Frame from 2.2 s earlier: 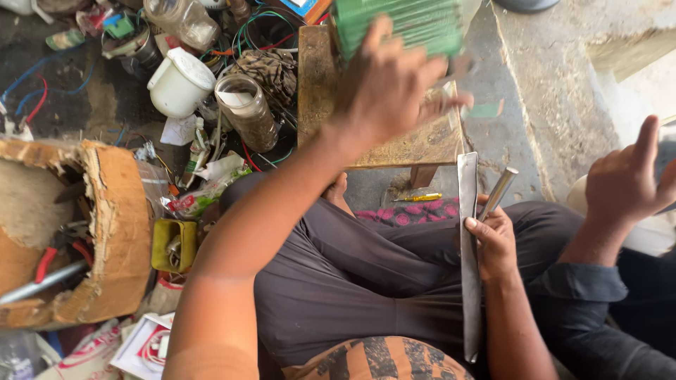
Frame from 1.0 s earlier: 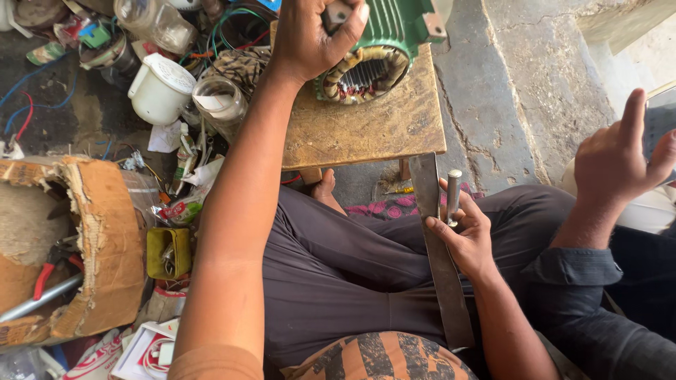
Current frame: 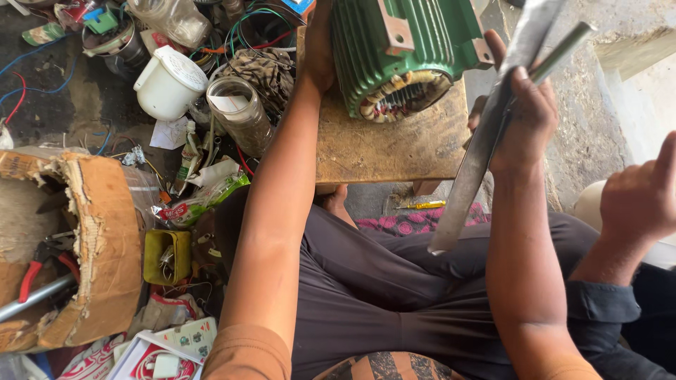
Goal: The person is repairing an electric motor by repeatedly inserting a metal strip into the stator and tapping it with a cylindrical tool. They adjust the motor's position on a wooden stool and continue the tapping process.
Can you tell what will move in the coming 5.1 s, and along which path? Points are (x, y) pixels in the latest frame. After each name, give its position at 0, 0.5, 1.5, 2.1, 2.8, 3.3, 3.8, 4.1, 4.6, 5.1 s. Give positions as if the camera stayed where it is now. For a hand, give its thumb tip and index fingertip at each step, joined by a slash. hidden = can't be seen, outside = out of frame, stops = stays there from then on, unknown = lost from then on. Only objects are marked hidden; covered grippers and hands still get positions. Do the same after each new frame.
green electric motor stator: (399, 51) (371, 62) (384, 58) (399, 71) (430, 96) stops
long flat metal strip: (488, 127) (471, 161) (459, 240) (424, 199) (422, 199) (448, 189) (448, 192) (442, 190) stops
cylindrical steel tapping tool: (551, 61) (499, 92) (451, 172) (421, 120) (426, 113) (454, 144) (445, 142) (442, 141) stops
left hand: (325, 4)/(351, 15) outside/(321, 3) (330, 8)/(321, 9) unknown
right hand: (519, 77)/(507, 51) (474, 102)/(468, 91) (438, 194)/(452, 152) (412, 139)/(429, 91) (412, 125)/(424, 94) (452, 164)/(456, 141) (443, 164)/(456, 132) (441, 165)/(453, 133) stops

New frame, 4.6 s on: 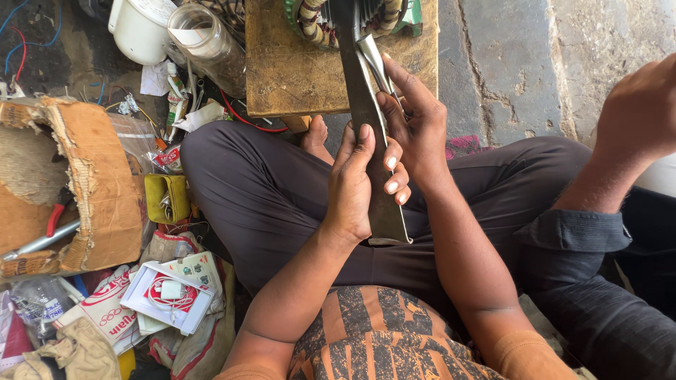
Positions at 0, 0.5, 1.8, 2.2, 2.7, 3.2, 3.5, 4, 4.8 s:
long flat metal strip: (368, 119) (366, 120) (366, 118) (370, 121) (368, 119) (369, 122) (363, 128) stops
cylindrical steel tapping tool: (377, 69) (376, 67) (447, 43) (380, 60) (378, 60) (395, 51) (372, 66) (399, 43) (374, 63)
left hand: (361, 126)/(378, 129) (360, 123)/(378, 125) (359, 122)/(373, 127) (360, 127)/(375, 130) (362, 127)/(376, 133) (362, 127)/(375, 136) (359, 139)/(371, 142) (362, 154)/(374, 158) (357, 137)/(370, 140)
right hand: (380, 95)/(388, 55) (379, 95)/(388, 55) (429, 78)/(437, 46) (410, 95)/(410, 57) (400, 92)/(392, 61) (409, 92)/(410, 54) (391, 95)/(386, 63) (411, 83)/(412, 48) (396, 90)/(392, 59)

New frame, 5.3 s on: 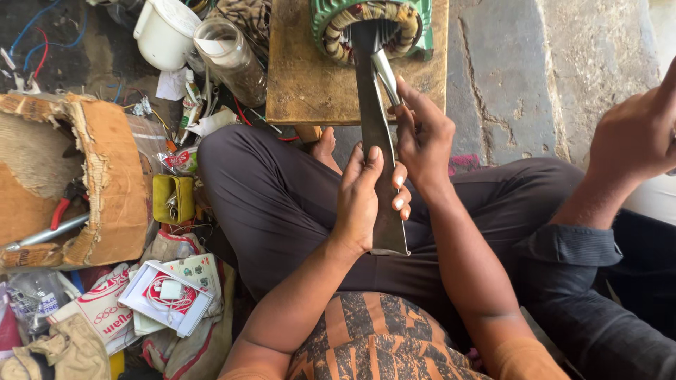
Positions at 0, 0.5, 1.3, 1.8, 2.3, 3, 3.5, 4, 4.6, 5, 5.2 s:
cylindrical steel tapping tool: (388, 81) (390, 82) (389, 85) (392, 84) (411, 80) (385, 83) (384, 81) (427, 60) (423, 64) (390, 82) (428, 70)
right hand: (403, 108)/(402, 79) (402, 113)/(401, 84) (406, 116)/(408, 83) (406, 112)/(407, 85) (413, 109)/(422, 80) (396, 111)/(399, 84) (396, 110)/(399, 80) (434, 95)/(437, 70) (415, 107)/(411, 83) (412, 112)/(410, 84) (426, 110)/(434, 81)

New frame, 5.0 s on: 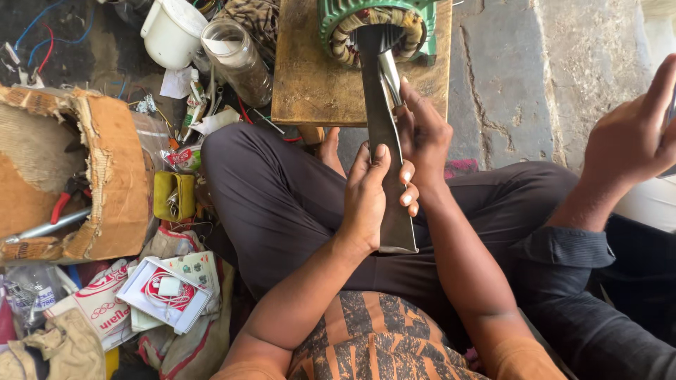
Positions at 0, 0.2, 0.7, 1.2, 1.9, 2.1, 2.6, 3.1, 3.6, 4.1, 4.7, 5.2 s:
long flat metal strip: (383, 138) (378, 141) (376, 141) (371, 147) (369, 141) (369, 147) (364, 150) (363, 146) (363, 155) (366, 151) (367, 155) (367, 147)
cylindrical steel tapping tool: (392, 81) (429, 71) (453, 64) (436, 67) (382, 83) (381, 86) (409, 71) (419, 78) (408, 81) (407, 77) (430, 80) (425, 81)
left hand: (381, 148)/(390, 156) (376, 152)/(387, 158) (375, 149)/(380, 158) (369, 159)/(377, 166) (367, 151)/(377, 158) (365, 155)/(374, 164) (364, 165)/(372, 172) (362, 160)/(369, 166) (359, 164)/(367, 171) (361, 165)/(371, 173) (364, 173)/(373, 184) (364, 157)/(373, 166)
right hand: (413, 111)/(411, 84) (426, 109)/(435, 81) (440, 103)/(454, 76) (421, 106)/(416, 94) (399, 110)/(395, 81) (403, 116)/(403, 83) (410, 105)/(415, 76) (415, 110)/(424, 84) (411, 108)/(414, 80) (414, 108)/(421, 79) (426, 110)/(442, 83) (426, 111)/(439, 84)

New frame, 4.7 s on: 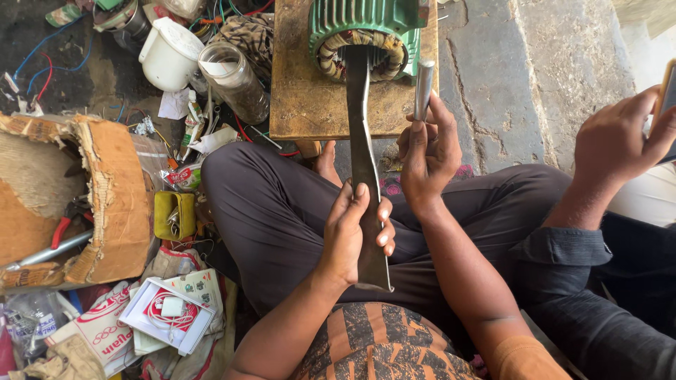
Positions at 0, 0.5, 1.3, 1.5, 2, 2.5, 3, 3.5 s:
long flat metal strip: (363, 166) (363, 158) (360, 159) (358, 156) (359, 166) (360, 156) (370, 153) (395, 179)
cylindrical steel tapping tool: (423, 93) (418, 93) (381, 97) (373, 94) (393, 91) (402, 94) (408, 110) (396, 123)
left hand: (361, 184)/(370, 194) (361, 168)/(369, 177) (356, 168)/(365, 175) (355, 172)/(362, 180) (359, 191)/(368, 194) (353, 173)/(365, 182) (364, 175)/(379, 176) (357, 166)/(355, 171)
right hand: (419, 122)/(433, 96) (419, 122)/(431, 96) (397, 118)/(399, 91) (391, 122)/(388, 96) (401, 119)/(407, 93) (407, 119)/(415, 92) (387, 135)/(393, 105) (380, 157)/(383, 121)

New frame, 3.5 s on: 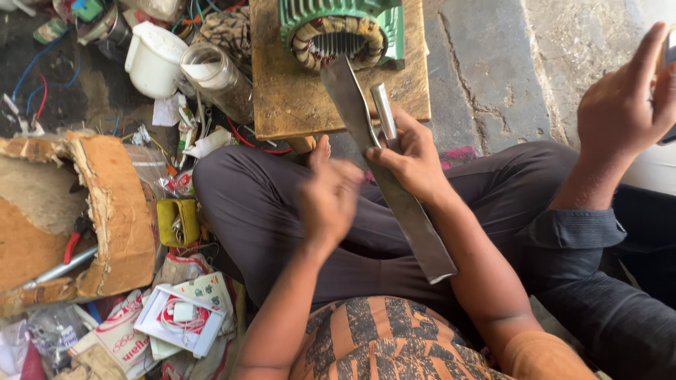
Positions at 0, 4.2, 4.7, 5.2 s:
green electric motor stator: (339, 27) hidden hidden (285, 19)
long flat metal strip: (388, 174) (375, 160) (376, 161) (373, 211)
cylindrical steel tapping tool: (384, 115) (353, 120) (355, 118) (358, 168)
right hand: (370, 152)/(371, 115) (360, 147)/(354, 122) (354, 146)/(353, 123) (354, 192)/(354, 169)

